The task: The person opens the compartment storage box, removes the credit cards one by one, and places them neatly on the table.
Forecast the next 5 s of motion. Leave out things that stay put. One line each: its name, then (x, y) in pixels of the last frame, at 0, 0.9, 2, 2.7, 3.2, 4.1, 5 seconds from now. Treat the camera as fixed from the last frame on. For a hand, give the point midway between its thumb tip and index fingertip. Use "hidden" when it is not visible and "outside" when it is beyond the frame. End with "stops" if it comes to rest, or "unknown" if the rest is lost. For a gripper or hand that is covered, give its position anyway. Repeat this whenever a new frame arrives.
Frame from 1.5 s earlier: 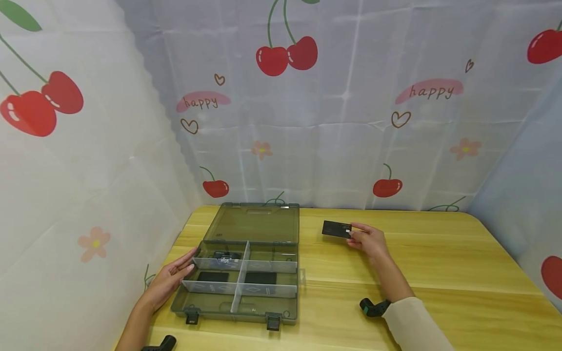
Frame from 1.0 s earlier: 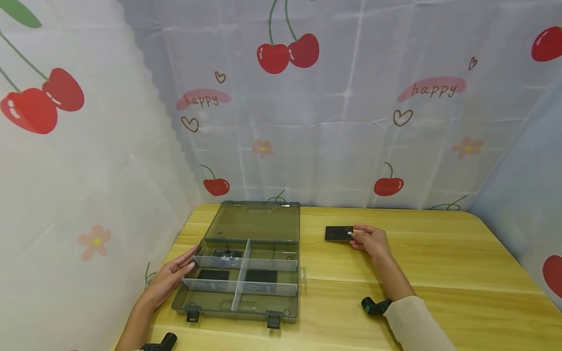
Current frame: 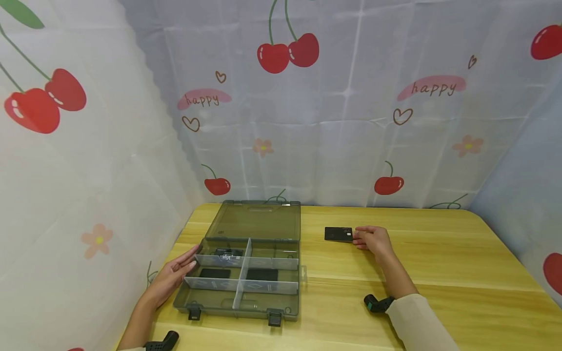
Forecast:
right hand: (359, 230) (358, 228) (326, 223) (304, 238) (292, 250) (279, 260) (278, 261)

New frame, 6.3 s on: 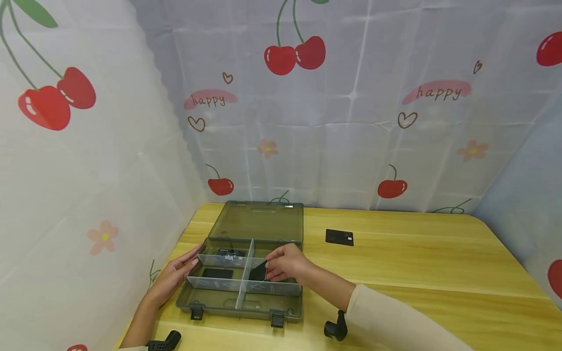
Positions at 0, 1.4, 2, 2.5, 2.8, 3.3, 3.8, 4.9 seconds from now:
plain black card: (260, 272) (262, 268) (269, 260) (281, 258) (287, 258) (297, 248) (307, 241) (326, 227)
right hand: (268, 263) (273, 260) (284, 252) (297, 252) (302, 251) (313, 242) (324, 234) (344, 224)

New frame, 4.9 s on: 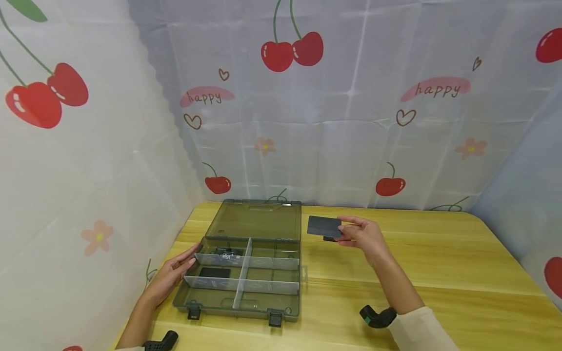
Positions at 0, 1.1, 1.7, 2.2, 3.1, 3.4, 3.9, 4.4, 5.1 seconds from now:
plain black card: (324, 226) (339, 224) (349, 224) (355, 225) (368, 233) stops
right hand: (342, 222) (357, 220) (366, 219) (373, 223) (385, 230) (386, 232) stops

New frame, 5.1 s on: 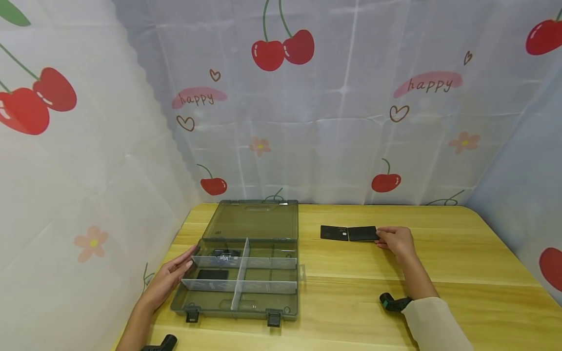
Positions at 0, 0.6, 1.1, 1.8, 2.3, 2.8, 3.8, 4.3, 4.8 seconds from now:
right hand: (381, 231) (380, 229) (380, 229) (380, 228) (372, 215) (350, 216) (290, 234) (254, 242) (237, 245)

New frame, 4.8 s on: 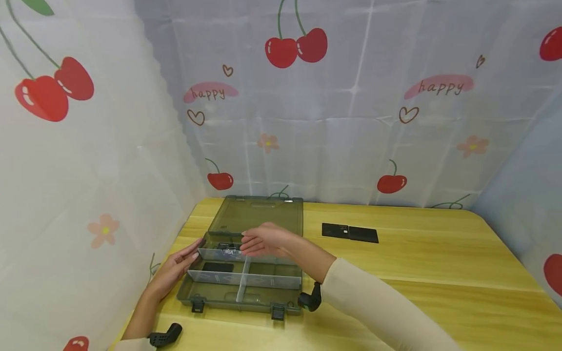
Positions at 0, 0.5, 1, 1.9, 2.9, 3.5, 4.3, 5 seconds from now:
plain black card: (218, 269) (218, 269) (218, 269) (214, 267) (212, 265) (210, 264) (209, 263) (210, 259)
right hand: (244, 239) (235, 245) (235, 246) (233, 250) (224, 256) (221, 259) (218, 258) (222, 251)

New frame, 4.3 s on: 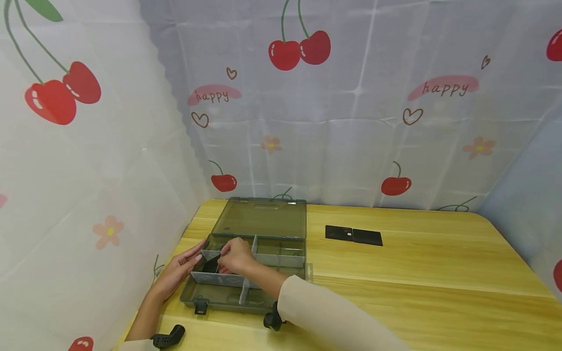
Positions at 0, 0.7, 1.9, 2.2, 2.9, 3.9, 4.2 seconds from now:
plain black card: (212, 264) (214, 260) (240, 260) (250, 261) (275, 260) (302, 251) (310, 247)
right hand: (221, 259) (225, 252) (257, 251) (267, 252) (293, 254) (322, 246) (328, 242)

